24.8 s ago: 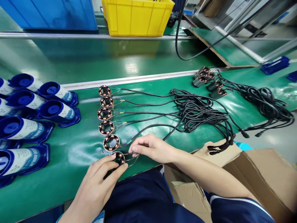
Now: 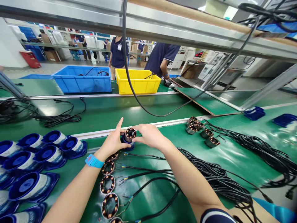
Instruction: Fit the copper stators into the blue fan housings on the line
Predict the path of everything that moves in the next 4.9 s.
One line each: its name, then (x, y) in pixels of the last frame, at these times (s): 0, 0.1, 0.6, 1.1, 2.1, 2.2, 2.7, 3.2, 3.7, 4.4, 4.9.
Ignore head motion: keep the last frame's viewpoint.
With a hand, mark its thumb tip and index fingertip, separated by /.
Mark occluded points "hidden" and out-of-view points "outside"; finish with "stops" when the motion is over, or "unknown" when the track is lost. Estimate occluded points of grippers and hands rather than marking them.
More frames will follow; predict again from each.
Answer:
copper stator with black cable: (131, 134) (129, 135) (140, 129) hidden hidden hidden hidden hidden hidden hidden hidden
copper stator with black cable: (113, 156) (113, 156) (113, 156) (113, 156) (128, 142) (126, 143) (138, 139) hidden hidden hidden hidden
copper stator with black cable: (108, 167) (108, 167) (108, 167) (108, 167) (108, 167) (108, 167) (108, 167) (108, 167) (114, 160) (125, 150) (134, 142)
blue fan housing: (127, 142) (127, 142) (135, 132) (158, 132) (165, 136) stops
blue fan housing: (73, 147) (73, 147) (73, 147) (84, 146) (126, 150) (124, 151) (132, 144) (158, 139) (163, 141) stops
blue fan housing: (50, 156) (50, 156) (50, 156) (50, 156) (50, 156) (50, 156) (59, 157) (66, 157) (102, 153) (123, 158) (130, 145)
left hand: (130, 145)/(122, 118) (131, 144)/(122, 118) (90, 141)/(80, 125) (82, 145)/(80, 135) (129, 155)/(120, 124) (130, 154)/(120, 125) (86, 145)/(77, 127) (65, 154)/(63, 143) (105, 160)/(105, 133) (129, 160)/(118, 129) (84, 136)/(70, 121)
right hand: (131, 140)/(130, 130) (131, 141)/(131, 131) (131, 135)/(138, 125) (153, 134)/(157, 125) (128, 148)/(132, 139) (128, 150)/(132, 140) (129, 146)/(136, 133) (155, 139)/(161, 130) (118, 163)/(115, 156) (130, 160)/(130, 143) (124, 152)/(133, 137)

